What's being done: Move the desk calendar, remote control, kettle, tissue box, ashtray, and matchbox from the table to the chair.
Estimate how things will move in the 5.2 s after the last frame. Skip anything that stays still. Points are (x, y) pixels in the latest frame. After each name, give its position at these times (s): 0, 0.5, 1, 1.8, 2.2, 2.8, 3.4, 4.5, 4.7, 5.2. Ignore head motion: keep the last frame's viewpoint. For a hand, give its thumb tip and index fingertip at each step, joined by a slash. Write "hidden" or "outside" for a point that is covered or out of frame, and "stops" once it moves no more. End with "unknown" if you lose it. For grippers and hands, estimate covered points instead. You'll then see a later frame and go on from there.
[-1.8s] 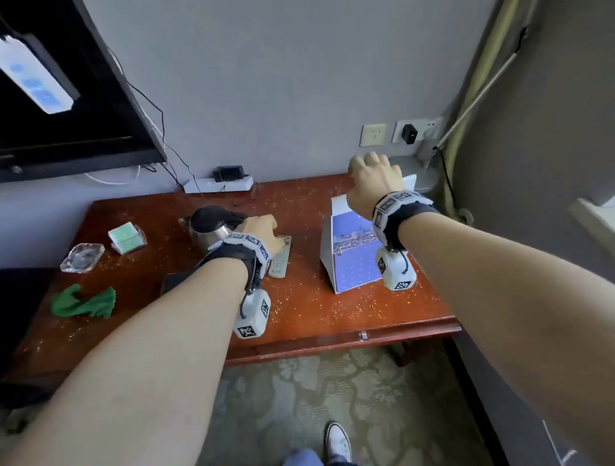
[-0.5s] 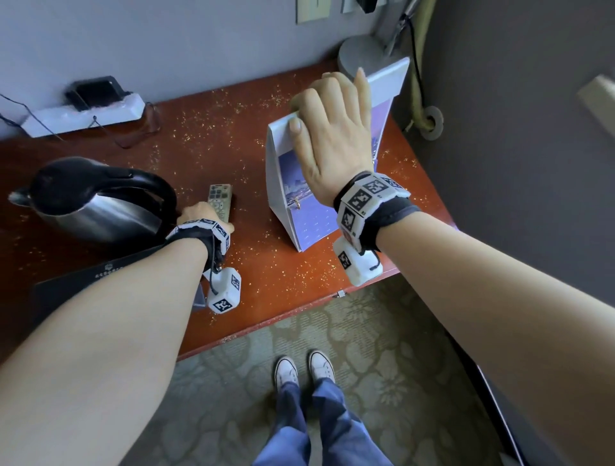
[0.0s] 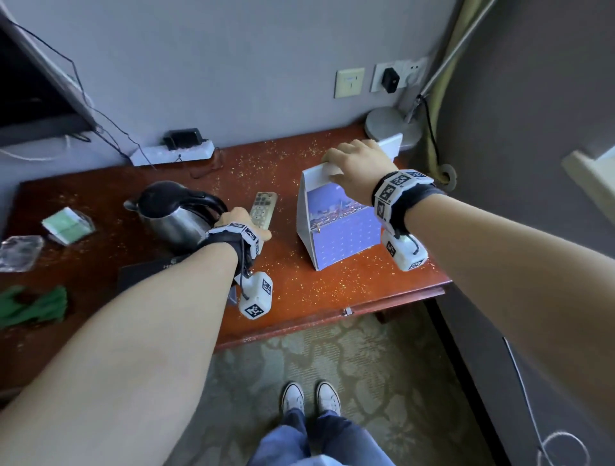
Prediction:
purple desk calendar: (341, 209) (339, 209) (241, 232) outside outside outside outside outside stops
light grey remote control: (261, 213) (234, 213) (65, 271) outside outside outside outside outside outside outside
left hand: (270, 236)/(248, 234) (246, 236)/(218, 232) (87, 305)/(40, 311) outside outside outside outside outside outside outside
right hand: (332, 174)/(327, 158) (339, 167)/(324, 156) (193, 177)/(180, 161) outside outside outside outside outside outside outside

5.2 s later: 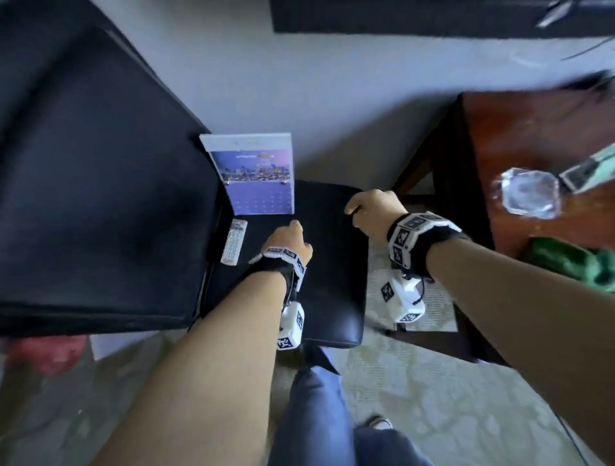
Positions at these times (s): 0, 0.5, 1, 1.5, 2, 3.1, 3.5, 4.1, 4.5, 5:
left hand: (304, 243)/(297, 232) outside outside outside outside outside outside outside outside outside
right hand: (360, 216)/(344, 213) outside outside outside outside outside outside outside outside outside

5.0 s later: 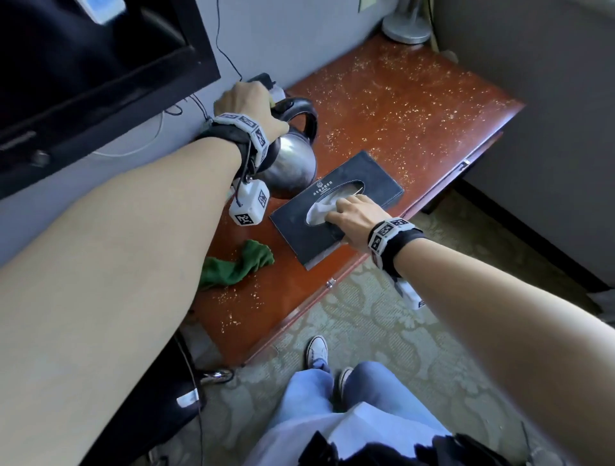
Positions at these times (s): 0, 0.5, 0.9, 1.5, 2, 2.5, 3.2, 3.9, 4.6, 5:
steel kettle with black lid: (286, 154) (188, 242) outside outside (5, 402) (56, 374) (57, 373) (78, 332) (82, 315) (82, 315)
dark tissue box: (335, 207) (272, 281) (136, 371) (32, 427) (94, 394) (111, 406) (106, 407) (106, 407) (106, 407) (103, 411)
left hand: (284, 128)/(271, 120) (168, 226)/(144, 227) outside outside outside (42, 371)/(37, 366) (45, 398)/(7, 388) (56, 358)/(40, 337) (41, 378)/(37, 365) (69, 435)/(65, 446)
right hand: (345, 235)/(329, 218) (291, 317)/(263, 297) (161, 411)/(126, 399) (45, 454)/outside (101, 405)/(76, 408) (117, 433)/(108, 421) (85, 344)/(79, 323) (98, 316)/(99, 305) (121, 319)/(130, 310) (132, 380)/(141, 366)

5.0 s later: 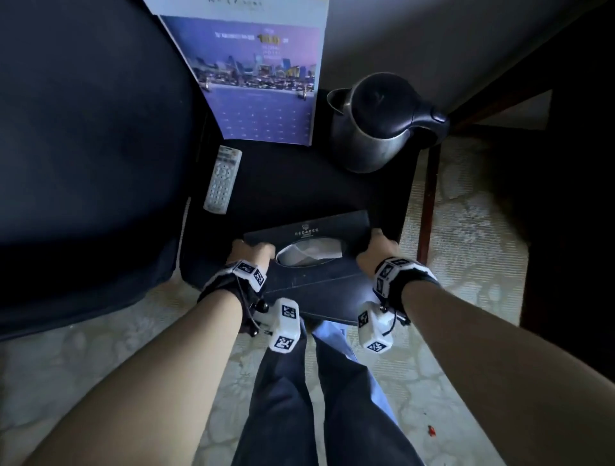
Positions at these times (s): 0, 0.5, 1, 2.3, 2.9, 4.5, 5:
dark tissue box: (309, 254) (311, 188) (320, 195) stops
glass ashtray: outside outside outside outside outside hidden (242, 47)
left hand: (271, 251)/(251, 249) (273, 175)/(267, 172) (362, 194)/(364, 199) outside outside unknown
right hand: (363, 255)/(371, 241) (365, 217)/(362, 205) (465, 261)/(446, 246) outside outside unknown

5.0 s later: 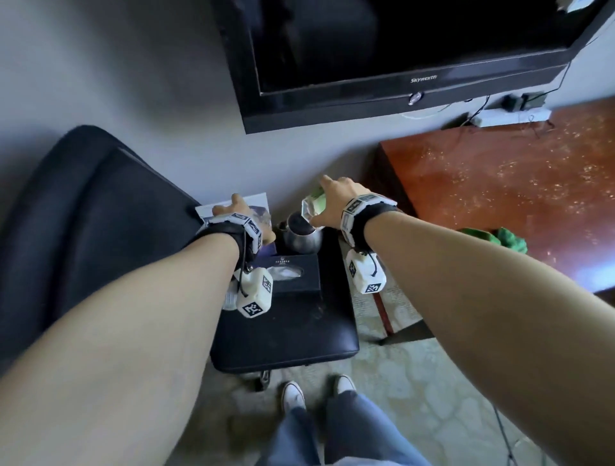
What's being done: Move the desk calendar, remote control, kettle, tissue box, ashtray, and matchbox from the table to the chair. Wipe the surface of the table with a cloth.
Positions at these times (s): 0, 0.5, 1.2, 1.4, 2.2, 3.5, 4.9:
glass ashtray: (256, 217) (243, 293) (244, 334) (243, 335) hidden (382, 318) hidden
green and white matchbox: (315, 205) (296, 271) (278, 317) (278, 318) hidden (396, 301) hidden
green cloth: (498, 238) (498, 238) (498, 238) (498, 238) (498, 238) (491, 247) outside
left hand: (258, 234)/(253, 222) (253, 315)/(237, 287) (250, 354)/(245, 320) (246, 356)/(244, 320) (291, 274)/(290, 271) (490, 260)/(500, 234) outside
right hand: (304, 209)/(323, 195) (291, 277)/(300, 259) (281, 330)/(274, 306) (281, 332)/(275, 307) (329, 267)/(330, 264) (544, 255)/(519, 236) outside

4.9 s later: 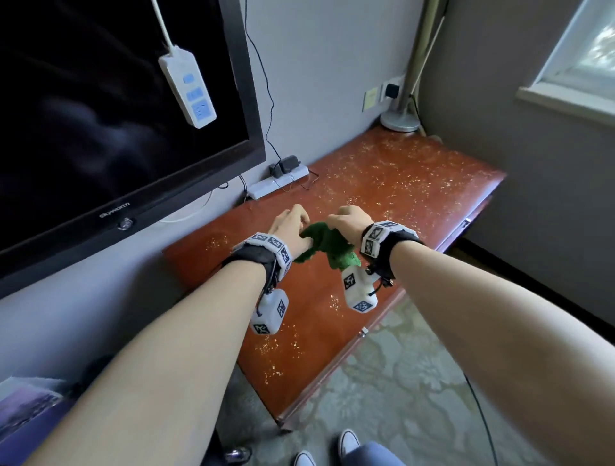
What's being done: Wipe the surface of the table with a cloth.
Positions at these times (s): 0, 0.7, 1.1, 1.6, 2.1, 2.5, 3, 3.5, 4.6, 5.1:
green cloth: (328, 244) (477, 179) (491, 155) (504, 118) (501, 103) (500, 103) (464, 117) (449, 112) (456, 168) (452, 172)
left hand: (309, 240)/(306, 225) (482, 161)/(482, 158) (499, 135)/(496, 133) (510, 92)/(511, 88) (512, 69)/(510, 69) (508, 67)/(509, 67) (469, 86)/(471, 80) (446, 95)/(441, 91) (445, 160)/(446, 159) (456, 154)/(458, 151)
right hand: (328, 221)/(333, 226) (489, 150)/(486, 153) (526, 133)/(516, 123) (515, 83)/(512, 87) (515, 83)/(511, 82) (510, 86)/(508, 84) (488, 116)/(481, 114) (472, 92)/(468, 91) (477, 146)/(472, 147) (466, 150)/(457, 150)

